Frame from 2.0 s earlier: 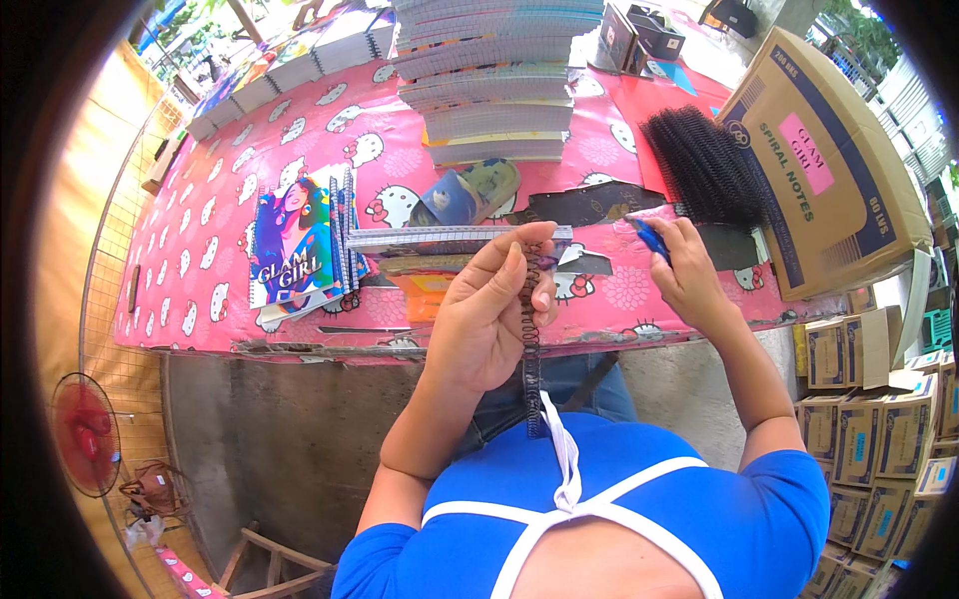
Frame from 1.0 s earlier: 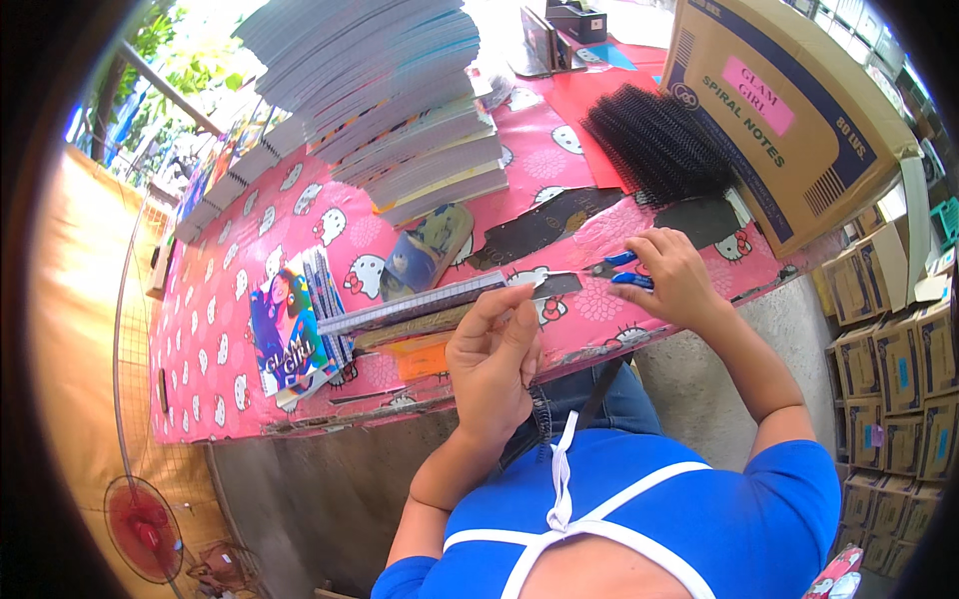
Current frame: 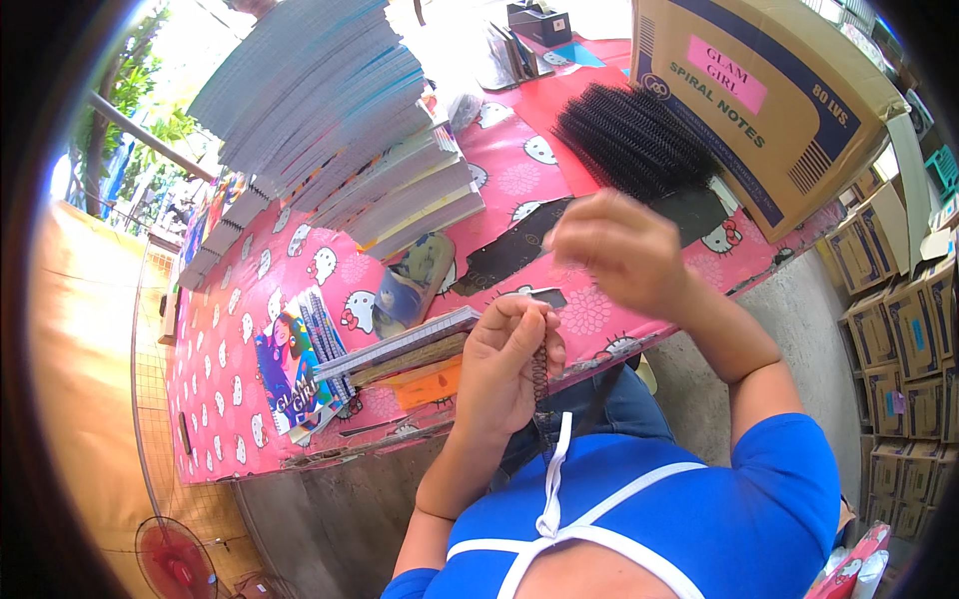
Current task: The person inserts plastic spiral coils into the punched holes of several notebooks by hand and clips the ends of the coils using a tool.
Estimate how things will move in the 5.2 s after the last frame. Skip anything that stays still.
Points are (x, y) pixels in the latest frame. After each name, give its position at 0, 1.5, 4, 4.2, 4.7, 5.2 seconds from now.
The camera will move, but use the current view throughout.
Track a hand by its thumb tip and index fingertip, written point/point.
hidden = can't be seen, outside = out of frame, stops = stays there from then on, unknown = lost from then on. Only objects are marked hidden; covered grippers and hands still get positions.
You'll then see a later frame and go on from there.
blue-handled cutting pliers: (642, 257) (642, 257) hidden hidden (616, 271) (489, 385)
camouflage slipper with blue strap: (414, 283) (414, 283) (374, 238) (365, 251) (393, 273) (415, 290)
Glam Girl notebook: (397, 346) (400, 339) (410, 325) (422, 318) (320, 370) (389, 340)
black spiral coil: (539, 374) (486, 297) (389, 334) (389, 334) (277, 395) (432, 325)
left hand: (528, 317)/(535, 307) (459, 322)/(442, 312) (361, 351)/(325, 342) (357, 356)/(327, 340) (266, 426)/(250, 429) (442, 389)/(428, 378)
right hand: (569, 237)/(562, 226) (498, 300)/(481, 280) (403, 290)/(368, 274) (397, 298)/(362, 276) (601, 285)/(595, 239) (513, 385)/(494, 351)

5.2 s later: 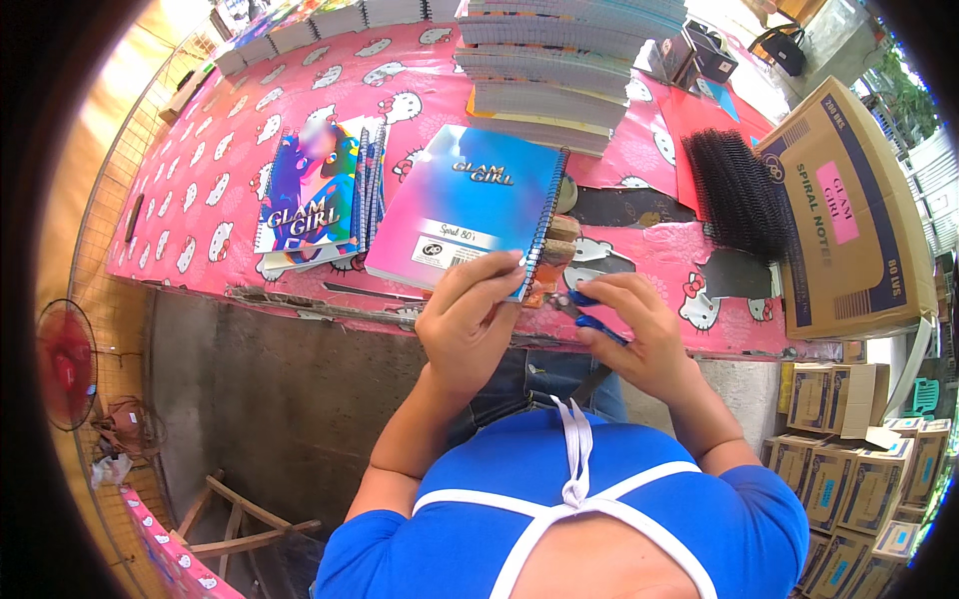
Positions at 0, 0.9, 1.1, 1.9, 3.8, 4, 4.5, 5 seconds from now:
blue-handled cutting pliers: (584, 311) (655, 283) stops
camouflage slipper with blue strap: (565, 195) (565, 195) (565, 195) (565, 195) (565, 195) (565, 195) (565, 195) (499, 173)
Glam Girl notebook: (468, 213) (299, 195) (322, 191) stops
Glam Girl notebook: hidden hidden hidden (530, 168) (564, 193) (564, 193) (494, 209) (466, 220)
black spiral coil: (545, 225) hidden hidden hidden (362, 183) stops
black spiral coil: hidden hidden hidden hidden (669, 228) (653, 229) (645, 231) (586, 216)
left hand: (512, 292)/(517, 273) (307, 96)/(275, 77) (342, 173)/(313, 149) (450, 189)/(432, 120) (519, 337)/(489, 207) (581, 245)/(577, 193) (572, 238)/(562, 213) (579, 242)/(555, 212)
right hand: (584, 325)/(588, 284) (656, 47)/(665, 16) outside (606, 247)/(608, 227) (641, 235)/(643, 208) (628, 240)/(630, 212) (618, 244)/(627, 215) (550, 206)/(549, 178)

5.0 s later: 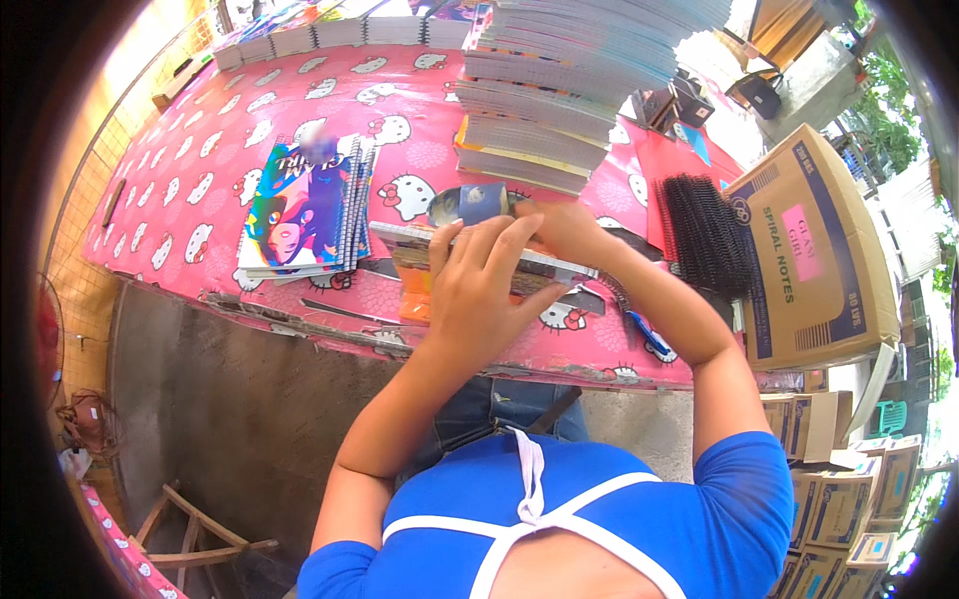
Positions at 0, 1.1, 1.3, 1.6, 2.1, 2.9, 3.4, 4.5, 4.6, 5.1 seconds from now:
blue-handled cutting pliers: (641, 325) (641, 325) (641, 325) (641, 325) (620, 328) (586, 333) (525, 339) (624, 313) stops
camouflage slipper with blue strap: (479, 205) (542, 212) (542, 202) (498, 193) (476, 186) hidden hidden (496, 210) stops
Glam Girl notebook: (479, 255) (483, 254) (495, 259) (491, 253) (495, 250) (448, 237) (446, 238) (290, 207) stops
Glam Girl notebook: hidden hidden hidden hidden hidden hidden hidden outside (479, 127) (517, 246)
black spiral coil: (611, 282) (611, 282) (611, 282) (611, 282) (499, 230) (525, 249) (521, 243) hidden hidden (351, 197)
left hand: (558, 279)/(538, 249) (509, 260)/(474, 229) (495, 253)/(455, 221) (469, 242)/(419, 206) (416, 234)/(399, 204) (499, 314)/(497, 301) (474, 287)/(465, 288) (348, 122)/(359, 94) (388, 123)/(402, 98) (434, 204)/(414, 146)
right hand: (525, 241)/(527, 214) (570, 229)/(566, 190) (543, 230)/(537, 191) (516, 223)/(503, 173) (501, 219)/(490, 177) (591, 347)/(595, 313) (563, 339)/(534, 331) (617, 36)/(587, 3) (558, 178)/(529, 143) (556, 298)/(559, 276)

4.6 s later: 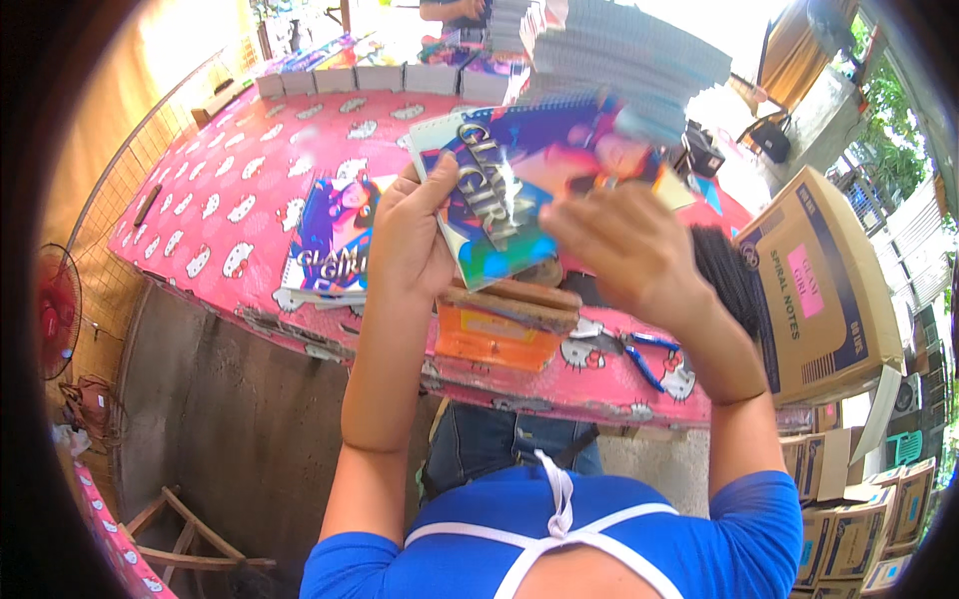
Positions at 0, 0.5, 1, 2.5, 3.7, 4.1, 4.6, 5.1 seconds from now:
camouflage slipper with blue strap: (541, 253) (541, 253) (541, 253) (541, 253) (676, 251) (570, 258) (541, 236) (498, 225)
Glam Girl notebook: (532, 183) (553, 287) (528, 290) (533, 293) (547, 296) (542, 295) (537, 293) (530, 291)
black spiral coil: hidden hidden hidden (649, 307) (576, 293) stops
left hand: (453, 171)/(464, 150) (487, 244)/(472, 193) (438, 263)/(389, 222) (587, 317)/(578, 298) (562, 303)/(538, 273) (546, 301)/(518, 274) (514, 283)/(479, 247) (470, 271)/(452, 245)
right hand: (591, 229)/(569, 198) (581, 339)/(584, 319) (666, 259)/(669, 250) (627, 317)/(632, 306) (641, 292)/(634, 259) (589, 281)/(585, 249) (562, 264)/(552, 227) (543, 250)/(526, 216)

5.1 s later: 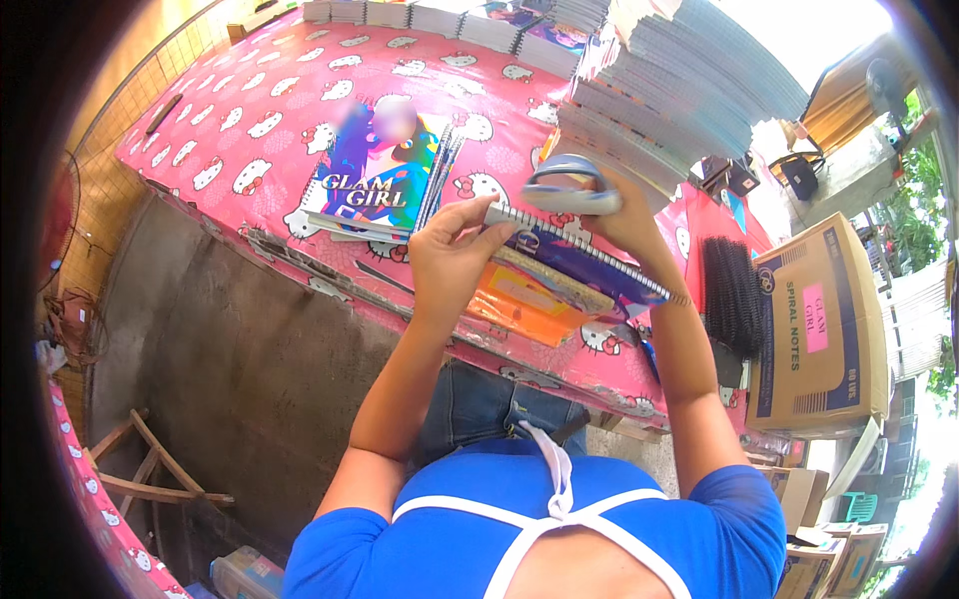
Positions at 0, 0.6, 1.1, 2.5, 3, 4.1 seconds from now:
blue-handled cutting pliers: (647, 344) (651, 352) (605, 353) (692, 359) stops
camouflage slipper with blue strap: (571, 186) (640, 234) stops
Glam Girl notebook: (577, 262) (526, 235) (539, 239) (391, 170) stops
black spiral coil: (592, 250) (591, 281) (584, 273) (443, 179) (469, 176) (469, 176)
left hand: (511, 230)/(497, 198) (564, 330)/(541, 310) (553, 316)/(565, 303) (440, 153)/(419, 113) (582, 170)/(583, 148) (574, 166)/(584, 165)
right hand: (583, 224)/(573, 187) (638, 362)/(659, 331) (589, 373)/(606, 330) (639, 191)/(648, 178) (741, 38)/(738, 22) (757, 52)/(757, 38)

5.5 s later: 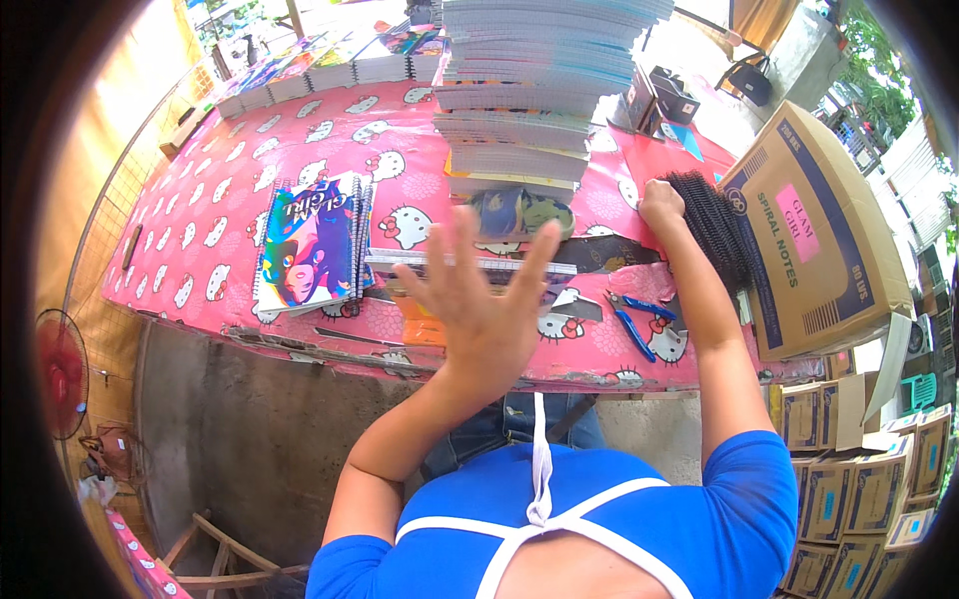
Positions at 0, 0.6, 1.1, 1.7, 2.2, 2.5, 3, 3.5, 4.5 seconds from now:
camouflage slipper with blue strap: (517, 214) (517, 214) (517, 214) (507, 212) (635, 227) (546, 226) (521, 202) (518, 171) (515, 219)
Glam Girl notebook: (468, 271) (467, 272) (474, 266) (475, 274) (479, 262) (479, 266) (487, 270) (476, 265) (470, 254)
black spiral coil: hidden (599, 271) (596, 265) (588, 278) (588, 278) (588, 278) (588, 278) (588, 278) (473, 235)
left hand: (535, 277)/(524, 225) (549, 271)/(542, 256) (547, 271)/(535, 257) (551, 284)/(530, 249) (549, 279)/(525, 258) (497, 272)/(462, 248) (471, 265)/(437, 244) (432, 258)/(385, 222) (396, 234)/(389, 217)
right hand: (642, 199)/(648, 194) (601, 282)/(592, 256) (586, 274)/(584, 257) (554, 245)/(552, 222) (602, 245)/(599, 225) (561, 246)/(561, 221) (527, 248)/(506, 217) (501, 225)/(479, 183) (563, 273)/(568, 229)

